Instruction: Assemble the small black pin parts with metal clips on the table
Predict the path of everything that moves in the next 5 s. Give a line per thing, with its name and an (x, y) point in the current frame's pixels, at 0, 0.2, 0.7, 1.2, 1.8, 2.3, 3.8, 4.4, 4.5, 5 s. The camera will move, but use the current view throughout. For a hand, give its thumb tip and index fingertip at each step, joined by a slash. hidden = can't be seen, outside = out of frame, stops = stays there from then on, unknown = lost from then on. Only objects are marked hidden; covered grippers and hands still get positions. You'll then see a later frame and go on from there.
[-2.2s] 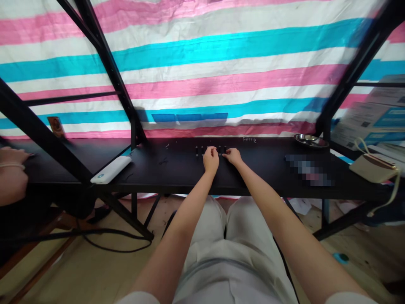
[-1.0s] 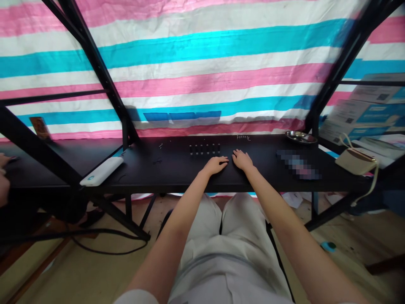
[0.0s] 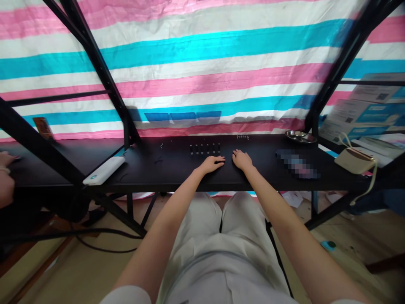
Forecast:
small black pin with metal clip: (219, 149) (219, 149) (219, 149) (219, 148) (219, 148) (224, 154) (225, 151) (228, 149) (237, 145) (239, 144)
left hand: (223, 164)/(227, 161) (222, 163)/(225, 161) (214, 153)/(215, 154) (213, 153)/(215, 155) (214, 153)/(216, 156) (221, 156)/(218, 148) (215, 155)/(217, 152) (218, 159)/(221, 153) (217, 159)/(221, 155) (216, 160)/(220, 159)
right hand: (233, 155)/(232, 154) (233, 155)/(232, 154) (223, 154)/(224, 151) (219, 152)/(220, 150) (217, 151)/(220, 151) (226, 157)/(226, 157) (227, 153)/(227, 154) (228, 151)/(228, 152) (233, 148)/(233, 149) (236, 147)/(237, 148)

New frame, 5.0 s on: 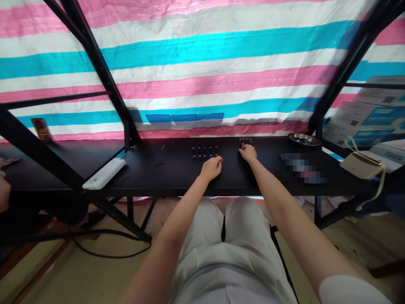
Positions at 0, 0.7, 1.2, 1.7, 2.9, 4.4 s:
small black pin with metal clip: (216, 151) (216, 151) (216, 149) (217, 148) (228, 158) (227, 157)
left hand: (220, 163)/(223, 162) (219, 162)/(222, 161) (218, 158)/(216, 146) (219, 151)/(220, 150) (227, 156)/(227, 155) (224, 154)/(224, 157)
right hand: (239, 149)/(240, 150) (242, 154)/(244, 152) (235, 163)/(236, 165) (235, 162)/(236, 164) (233, 155)/(233, 162) (232, 157)/(231, 159)

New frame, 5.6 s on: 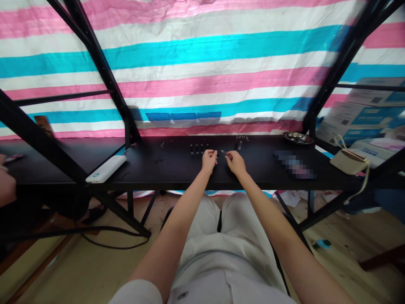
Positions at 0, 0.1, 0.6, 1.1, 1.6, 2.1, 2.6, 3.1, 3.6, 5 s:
small black pin with metal clip: (223, 153) (222, 154) (224, 156) (239, 146) (239, 146) (239, 146) (241, 146) (240, 147) (239, 146) hidden
small black pin with metal clip: (207, 147) (207, 147) (207, 147) (207, 147) (207, 147) (207, 147) (207, 147) (207, 147) (207, 147) (222, 150)
left hand: (217, 151)/(214, 153) (220, 152)/(218, 154) (220, 153)/(220, 156) (218, 154)/(220, 156) (218, 155)/(220, 156) (218, 155)/(220, 156) (218, 155)/(220, 156) (218, 155)/(220, 157) (220, 156)/(221, 158) (215, 151)/(218, 149)
right hand: (227, 157)/(225, 156) (225, 157)/(223, 156) (224, 157)/(225, 159) (236, 149)/(237, 150) (236, 150)/(236, 151) (235, 150)/(236, 151) (239, 151)/(240, 151) (238, 152)/(240, 151) (235, 155)/(238, 158) (225, 154)/(224, 150)

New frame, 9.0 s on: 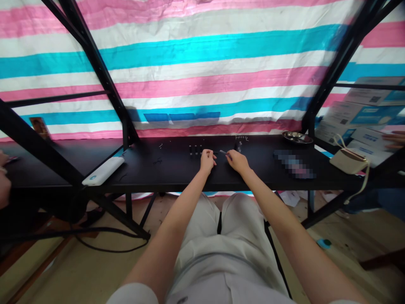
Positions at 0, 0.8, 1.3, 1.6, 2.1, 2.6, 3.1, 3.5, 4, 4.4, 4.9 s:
small black pin with metal clip: (223, 153) (226, 154) (235, 150) (236, 149) (236, 149) (239, 149) (239, 150) (239, 149) (239, 149) (239, 149) hidden
small black pin with metal clip: (201, 149) (201, 149) (201, 149) (201, 149) (201, 149) (201, 149) (201, 149) (201, 149) (201, 146) (202, 147) (221, 154)
left hand: (212, 151)/(212, 153) (221, 155)/(220, 155) (220, 156)/(220, 157) (220, 157)/(220, 157) (220, 157)/(220, 157) (219, 157)/(220, 158) (219, 157)/(220, 158) (220, 158)/(222, 159) (206, 151)/(201, 141) (203, 151)/(205, 149) (215, 152)/(218, 150)
right hand: (227, 156)/(226, 155) (227, 157)/(226, 155) (235, 153)/(236, 154) (236, 152)/(236, 153) (235, 153)/(237, 153) (238, 154)/(241, 154) (238, 154)/(242, 154) (241, 156)/(241, 158) (234, 157)/(234, 160) (234, 157)/(235, 161) (224, 157)/(223, 154)

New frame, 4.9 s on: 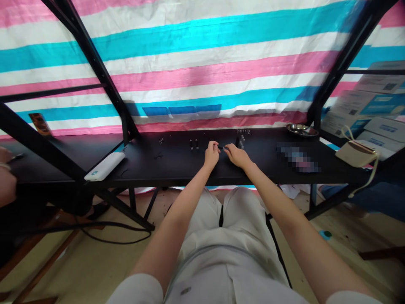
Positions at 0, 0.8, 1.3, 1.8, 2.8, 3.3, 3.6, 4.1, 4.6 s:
small black pin with metal clip: (221, 149) (223, 151) (222, 151) (222, 150) (222, 148) (225, 151) (237, 145) stops
left hand: (216, 146)/(219, 145) (218, 146)/(219, 147) (218, 144)/(217, 150) (218, 145)/(217, 150) (216, 146)/(216, 146) (223, 151)/(223, 150) stops
right hand: (225, 151)/(224, 148) (226, 151)/(225, 150) (225, 151)/(225, 150) (225, 151)/(227, 151) (226, 152)/(225, 150) (226, 154)/(226, 154) (235, 149)/(237, 151) stops

